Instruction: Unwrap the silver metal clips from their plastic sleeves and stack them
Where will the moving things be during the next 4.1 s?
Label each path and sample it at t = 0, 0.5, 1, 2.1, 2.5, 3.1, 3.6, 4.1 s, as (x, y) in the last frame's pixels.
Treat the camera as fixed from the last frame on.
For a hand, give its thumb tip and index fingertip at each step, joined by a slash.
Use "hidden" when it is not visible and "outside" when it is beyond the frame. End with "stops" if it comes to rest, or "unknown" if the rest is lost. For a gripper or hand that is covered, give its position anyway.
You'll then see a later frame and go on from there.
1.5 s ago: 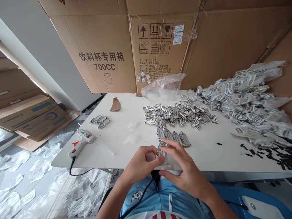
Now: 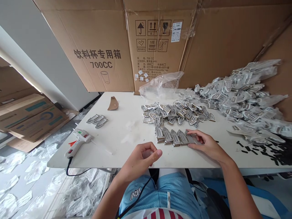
small bunch of silver metal clips: hidden hidden hidden (194, 120) (194, 120) (195, 126) (196, 128) (197, 129)
left hand: (165, 150)/(155, 159) (165, 148)/(155, 159) (164, 147)/(154, 157) (155, 141)/(146, 159) (147, 134)/(140, 149) (146, 134)/(140, 149) (141, 139)/(145, 137) (144, 139)/(146, 140)
right hand: (188, 144)/(187, 135) (187, 143)/(187, 131) (188, 141)/(188, 131) (199, 130)/(194, 129) (195, 131)/(190, 124) (194, 131)/(192, 130) (195, 132)/(193, 129) (194, 132)/(193, 127)

